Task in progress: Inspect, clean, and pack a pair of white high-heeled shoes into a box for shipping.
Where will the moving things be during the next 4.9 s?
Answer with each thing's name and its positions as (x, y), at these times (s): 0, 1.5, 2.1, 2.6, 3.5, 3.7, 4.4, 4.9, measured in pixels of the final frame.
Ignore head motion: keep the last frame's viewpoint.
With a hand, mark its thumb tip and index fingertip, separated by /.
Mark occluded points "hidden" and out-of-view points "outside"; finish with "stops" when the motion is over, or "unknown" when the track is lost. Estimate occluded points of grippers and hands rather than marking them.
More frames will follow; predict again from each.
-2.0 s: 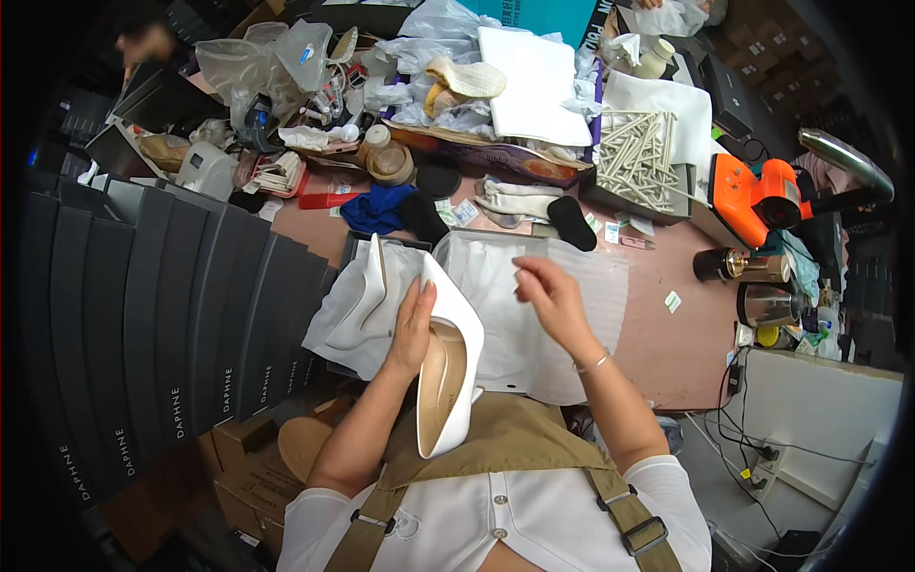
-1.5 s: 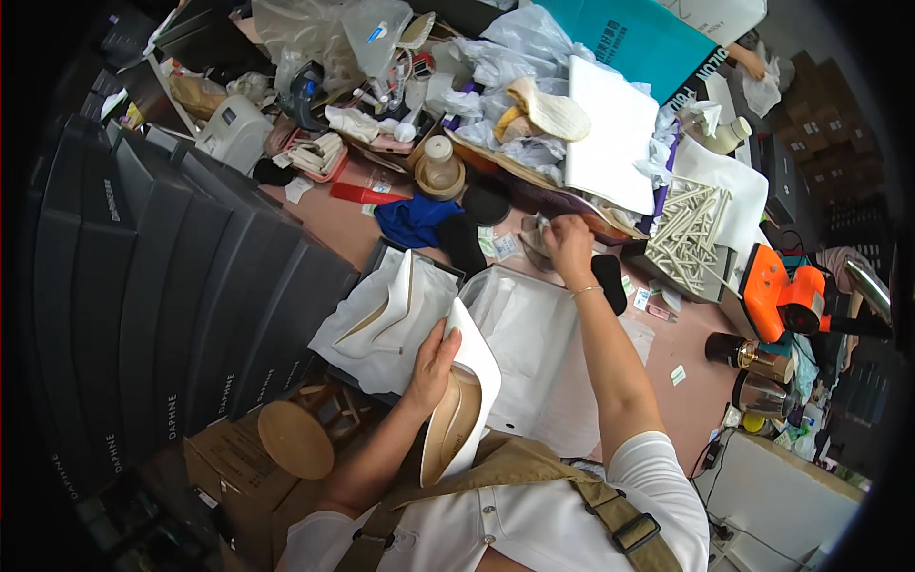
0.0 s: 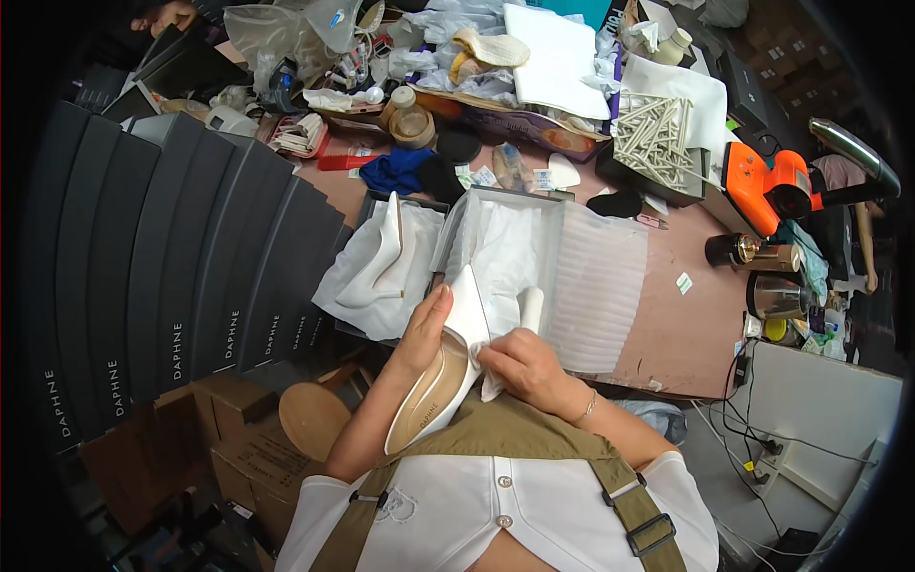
white high-heeled shoe: (445, 366) (498, 308) (497, 338) (441, 302) (457, 287) (472, 278) (478, 308) (478, 330)
white cleaning cloth: (512, 340) (533, 359) (533, 356) (564, 197) (588, 179) stops
left hand: (446, 287)/(472, 289) (527, 240)/(537, 254) (506, 303)/(515, 283) (437, 287)/(481, 286) (448, 267)/(493, 264) (455, 262)/(487, 260) (414, 262)/(414, 241) (429, 262)/(437, 254)
right hand: (493, 368)/(477, 349) (552, 340)/(546, 333) (553, 338)/(548, 332) (582, 193)/(580, 181) (530, 321)/(529, 303) (498, 369)/(524, 316) (570, 317)/(530, 296) (519, 398)/(504, 335)

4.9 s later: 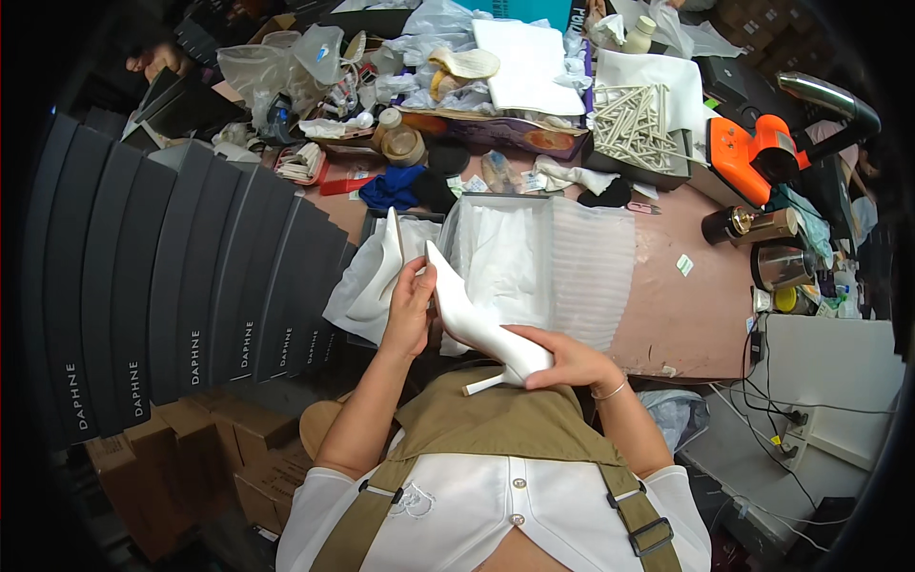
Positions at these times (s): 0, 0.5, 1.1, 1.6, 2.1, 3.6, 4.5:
white high-heeled shoe: (479, 326) (568, 307) (543, 313) (523, 313) (527, 326) (533, 409) hidden
white shoe dust bag: (503, 260) (503, 260) (503, 260) (503, 260) (503, 260) (529, 349) (662, 319)
left hand: (427, 266)/(436, 260) (544, 277)/(543, 254) (537, 314)/(519, 264) (502, 323)/(496, 266) (484, 294)/(467, 245) (478, 397)/(506, 382) (608, 415)/(641, 400)
right hand: (524, 388)/(506, 330) (581, 372)/(564, 331) (559, 379)/(542, 336) (539, 384)/(528, 341) (547, 387)/(534, 343) (544, 418)/(530, 381) (639, 332)/(645, 310)

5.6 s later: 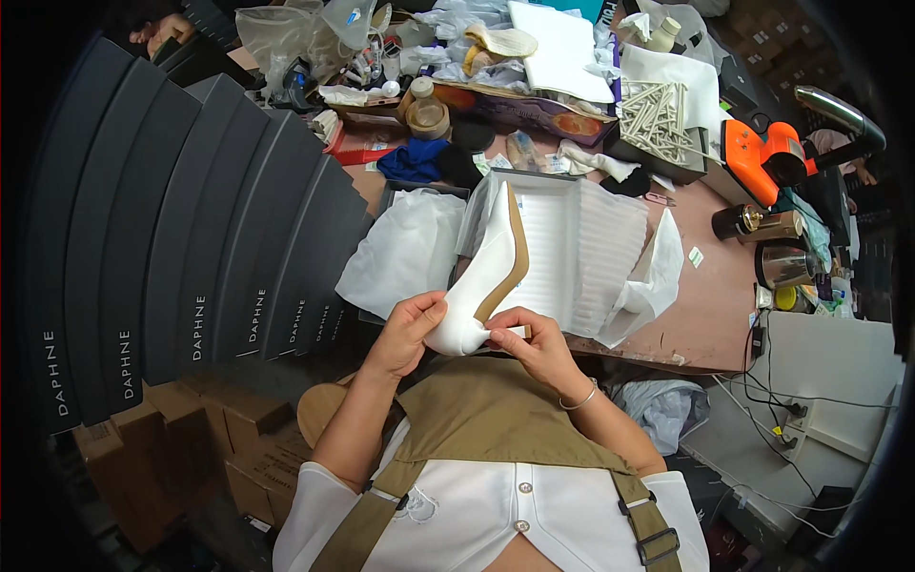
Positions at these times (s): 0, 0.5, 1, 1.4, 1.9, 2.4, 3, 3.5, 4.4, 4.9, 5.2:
white high-heeled shoe: (486, 275) (506, 312) (517, 282) (491, 299) (556, 288) (502, 286) (480, 312) hidden hidden hidden hidden
white shoe dust bag: (403, 253) (403, 253) (403, 253) (403, 253) (415, 261) (422, 248) (412, 289) (450, 250) (413, 215) (500, 264) (517, 240)
ribbed white foam sheet: (603, 257) (603, 257) (603, 257) (603, 257) (603, 257) (603, 257) (603, 257) (603, 257) (603, 257) (590, 252) (573, 244)
left hand: (441, 303)/(458, 297) (432, 272)/(486, 277) (431, 269)/(459, 276) (427, 261)/(448, 272) (435, 216)/(432, 206) (431, 273)/(431, 265) (414, 302)/(415, 283) (486, 319)/(505, 299) (409, 255)/(390, 230) (456, 321)/(463, 332) (505, 329)/(499, 324)
right hand: (494, 332)/(490, 329) (564, 321)/(540, 325) (590, 300)/(544, 325) (558, 313)/(561, 256) (578, 351)/(565, 338) (559, 311)/(531, 319) (515, 337)/(488, 321) (478, 289)/(469, 264) (524, 311)/(490, 299) (496, 297)/(512, 270) (489, 286)/(504, 265)

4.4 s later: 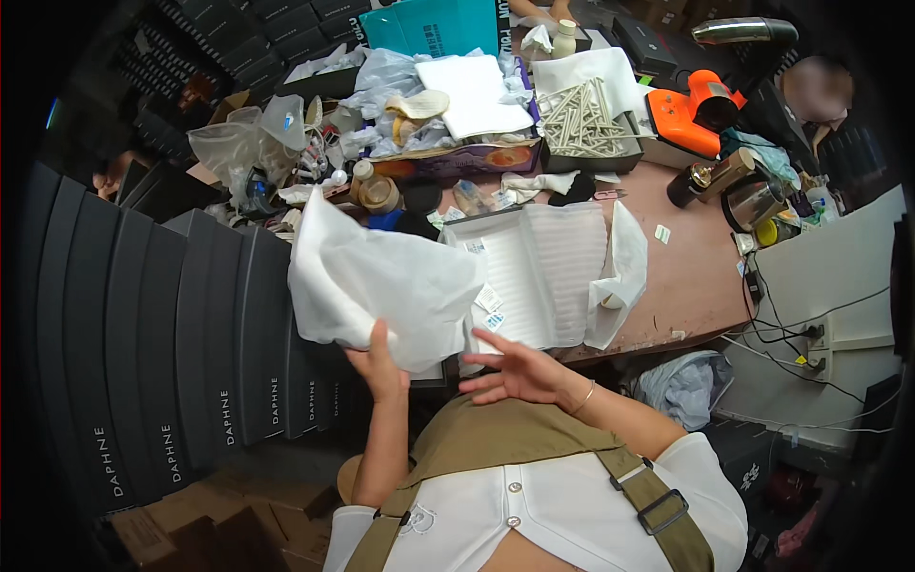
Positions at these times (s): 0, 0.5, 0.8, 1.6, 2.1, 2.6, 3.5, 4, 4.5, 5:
white shoe dust bag: (618, 277) (618, 277) (618, 277) (671, 265) (479, 318) (496, 268) (474, 264) (495, 269) (493, 273) (481, 279)
white shoe dust bag: (383, 286) (481, 305) (492, 278) hidden hidden hidden hidden hidden hidden hidden
ribbed white foam sheet: (566, 269) (560, 266) (540, 264) (550, 278) (561, 259) (561, 259) (561, 259) (556, 265) (542, 266) (481, 286)
gray shoebox lid: (433, 375) (433, 375) (433, 375) (433, 375) (433, 375) (433, 375) (433, 375) (433, 375) (433, 375) (414, 309)
left hand: (388, 321)/(368, 304) (454, 368)/(464, 376) (496, 362)/(489, 359) (509, 263)/(508, 248) (442, 345)/(431, 300) (456, 296)/(435, 272) (512, 325)/(503, 315) (525, 282)/(502, 278) (510, 269)/(496, 268) (434, 358)/(424, 358)
right hand: (497, 340)/(470, 339) (485, 337)/(493, 308) (478, 329)/(487, 306) (676, 226)/(666, 217) (564, 349)/(530, 325) (521, 320)/(525, 286) (492, 275)/(479, 253) (574, 283)/(592, 249) (574, 288)/(561, 284) (483, 324)/(481, 295)

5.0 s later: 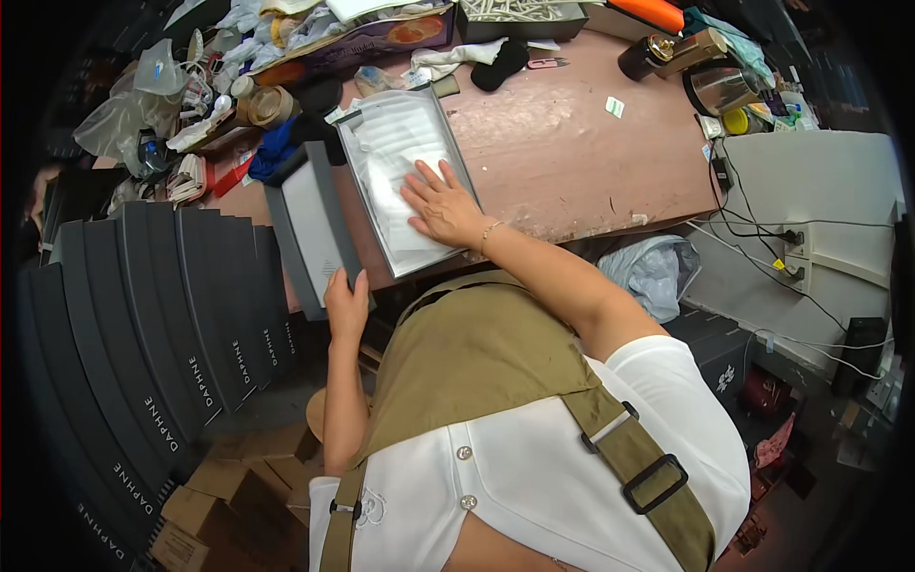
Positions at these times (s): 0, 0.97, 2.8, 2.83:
gray shoebox lid: (315, 229) (419, 170) (664, 178) (664, 178)
gray shoebox base: (406, 183) (446, 267) (621, 186) (621, 186)
left hand: (361, 273)/(351, 276) (397, 216)/(400, 214) (362, 219)/(377, 199) (367, 221)/(380, 207)
right hand: (410, 224)/(404, 191) (467, 164)/(469, 150) (517, 286)/(516, 276) (512, 271)/(512, 254)

